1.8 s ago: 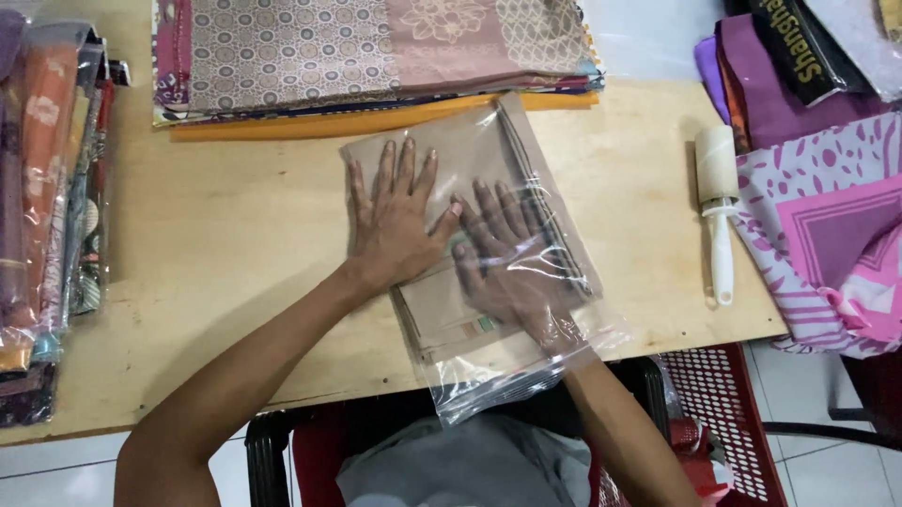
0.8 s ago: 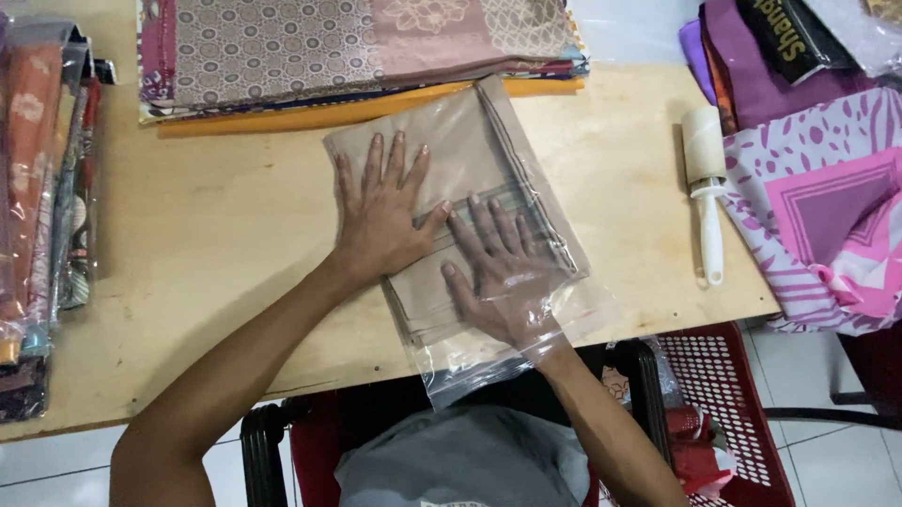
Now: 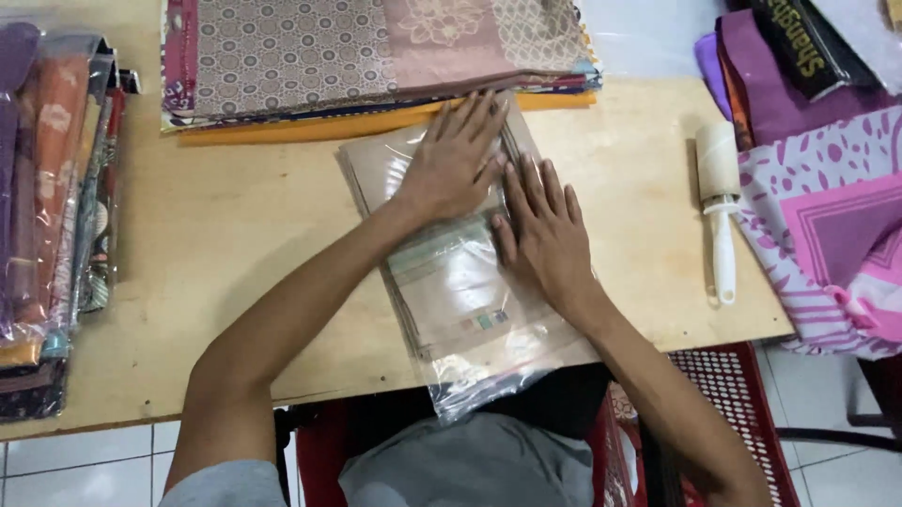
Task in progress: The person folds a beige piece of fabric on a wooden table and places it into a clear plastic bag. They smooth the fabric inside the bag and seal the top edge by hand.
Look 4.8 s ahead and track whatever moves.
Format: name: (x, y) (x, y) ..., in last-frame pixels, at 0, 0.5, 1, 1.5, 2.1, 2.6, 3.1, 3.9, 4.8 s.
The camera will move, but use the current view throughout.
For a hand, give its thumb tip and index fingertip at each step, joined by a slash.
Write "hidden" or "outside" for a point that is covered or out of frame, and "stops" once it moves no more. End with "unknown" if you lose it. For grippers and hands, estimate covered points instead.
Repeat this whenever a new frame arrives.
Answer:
clear plastic zip bag with folded beige fabric: (472, 253) (474, 270) (478, 270) (490, 267) (482, 258) (481, 259) (477, 252) stops
left hand: (504, 163)/(512, 110) (534, 195)/(545, 142) (533, 195)/(546, 146) (479, 213)/(468, 155) (476, 204)/(471, 146) (470, 216)/(453, 161) (466, 182)/(450, 142) (469, 162)/(454, 114) (461, 159)/(428, 114)
right hand: (493, 223)/(508, 169) (506, 256)/(535, 202) (508, 256)/(536, 203) (475, 184)/(489, 128) (471, 173)/(498, 123) (483, 187)/(499, 143) (481, 167)/(501, 125) (471, 151)/(496, 110) (473, 153)/(495, 114)

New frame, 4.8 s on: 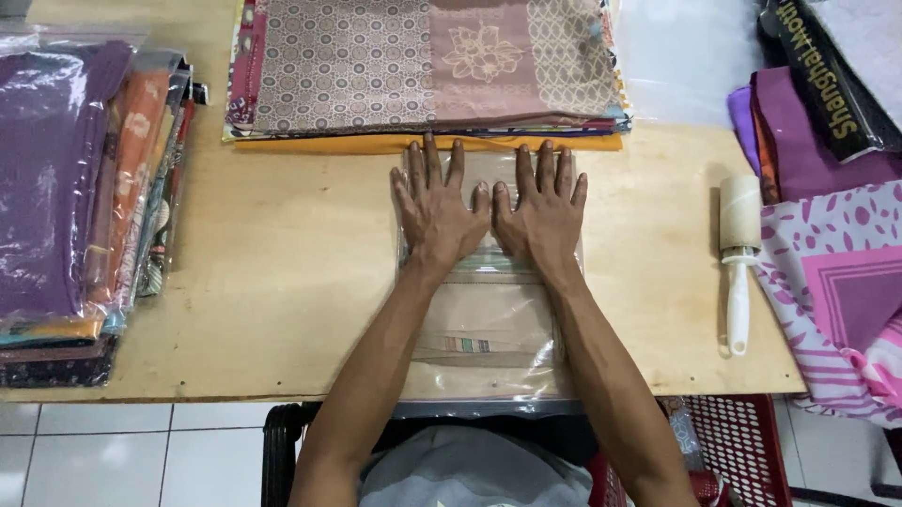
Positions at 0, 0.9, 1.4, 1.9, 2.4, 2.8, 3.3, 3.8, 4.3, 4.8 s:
left hand: (486, 189)/(459, 145) (466, 267)/(451, 221) (465, 277)/(445, 226) (484, 204)/(467, 156) (483, 203)/(469, 157) (483, 205)/(469, 161) (488, 212)/(479, 169) (501, 402)/(522, 368) (509, 361)/(519, 349) (517, 393)/(524, 377)
right hand: (497, 185)/(522, 150) (502, 265)/(530, 223) (503, 280)/(531, 231) (489, 203)/(514, 158) (489, 200)/(510, 159) (490, 202)/(510, 161) (489, 194)/(511, 153) (551, 271)/(552, 221) (506, 416)/(501, 399) (442, 308)/(458, 260)

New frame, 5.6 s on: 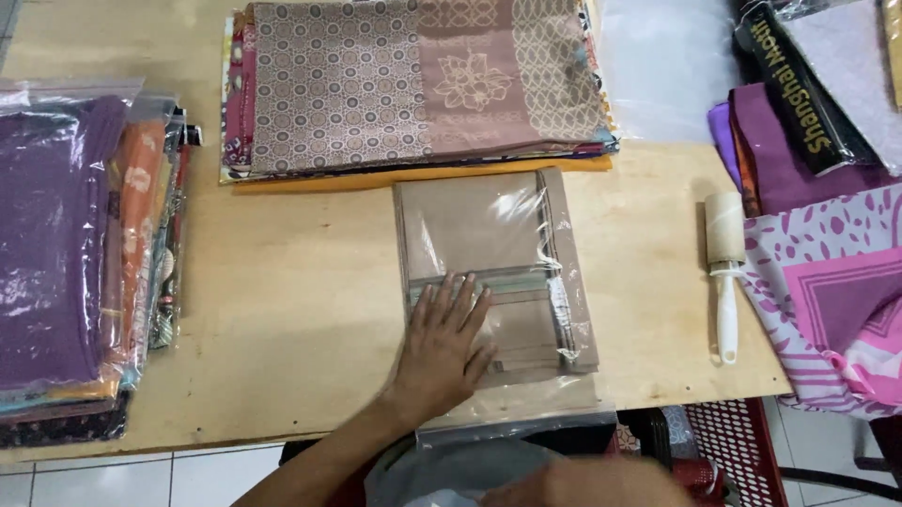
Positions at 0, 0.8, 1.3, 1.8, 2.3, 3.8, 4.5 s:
left hand: (495, 347)/(491, 291) (487, 213)/(472, 173) (486, 215)/(470, 179) (486, 257)/(471, 213) (489, 312)/(468, 267) (421, 427)/(421, 418) (414, 426)/(412, 421)
right hand: outside/(480, 498) (493, 201)/(503, 164) (492, 202)/(500, 166) (519, 218)/(528, 170) (510, 287)/(521, 248) (590, 419)/(584, 399) (608, 410)/(601, 397)

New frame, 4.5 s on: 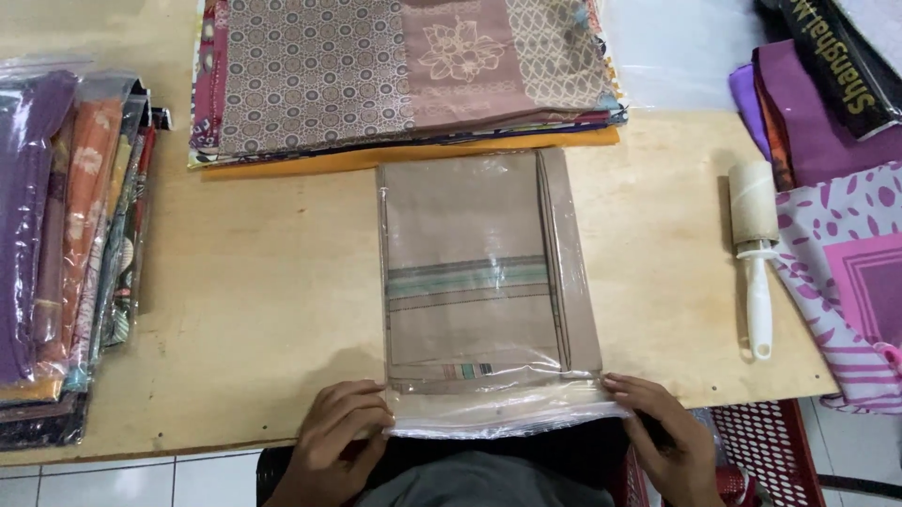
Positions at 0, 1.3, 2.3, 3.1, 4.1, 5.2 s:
left hand: (390, 430)/(390, 424) (409, 424)/(402, 420) (412, 426)/(409, 421) (420, 424)/(419, 421) (433, 421)/(428, 423) (449, 418)/(440, 422)
right hand: (621, 412)/(611, 398) (606, 411)/(597, 401) (595, 416)/(587, 405) (585, 415)/(581, 410) (572, 419)/(567, 409) (561, 423)/(558, 412)

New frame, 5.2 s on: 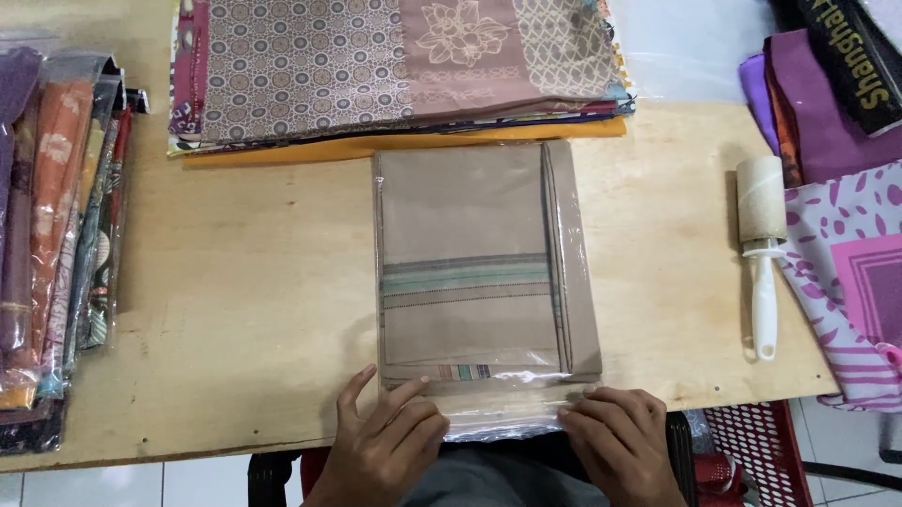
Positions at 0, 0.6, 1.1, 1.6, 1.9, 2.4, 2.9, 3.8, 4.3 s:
left hand: (449, 423)/(439, 428) (449, 424)/(441, 432) (458, 423)/(449, 435) (468, 419)/(457, 431) (469, 417)/(458, 432) (480, 417)/(467, 431) (485, 416)/(475, 425) (494, 421)/(485, 430) (500, 417)/(490, 428)
right hand: (564, 427)/(561, 416) (557, 427)/(556, 415) (555, 428)/(553, 418) (544, 420)/(545, 413) (544, 421)/(542, 420) (535, 420)/(535, 420) (529, 427)/(529, 424) (525, 428)/(527, 430) (521, 431)/(521, 428)

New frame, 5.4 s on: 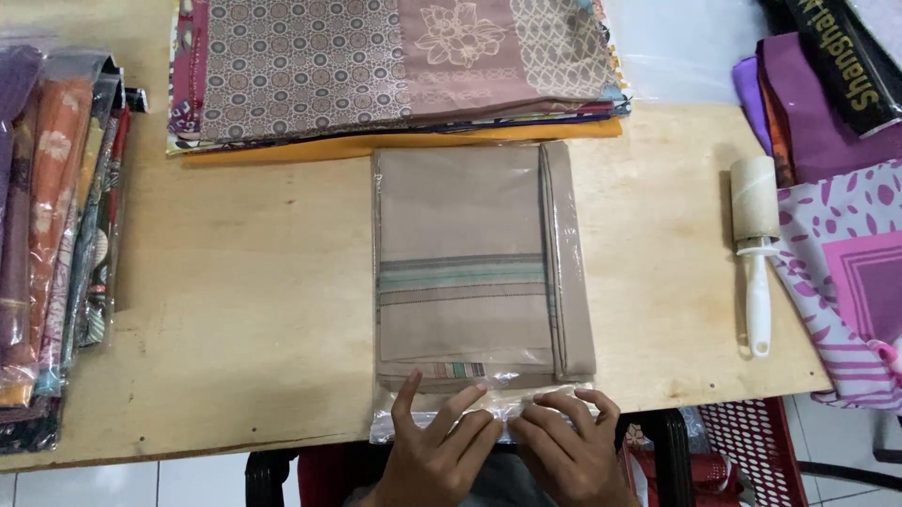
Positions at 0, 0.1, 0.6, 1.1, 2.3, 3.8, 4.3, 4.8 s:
clear plastic zip bag with folded beige fabric: (482, 287) (482, 287) (485, 288) (487, 289) (482, 303) (521, 318) (520, 320) (552, 300)
left hand: (500, 421)/(495, 429) (499, 420)/(496, 430) (478, 417)/(473, 431) (448, 425)/(445, 435) (407, 457)/(408, 452) (489, 496)/(494, 486) (484, 357)/(493, 284) (558, 458)/(544, 374)
right hand: (515, 431)/(516, 426) (514, 432)/(513, 427) (522, 426)/(522, 423) (543, 424)/(540, 417) (598, 437)/(590, 425) (708, 387)/(725, 364) (640, 411)/(707, 360) (681, 215)/(676, 179)

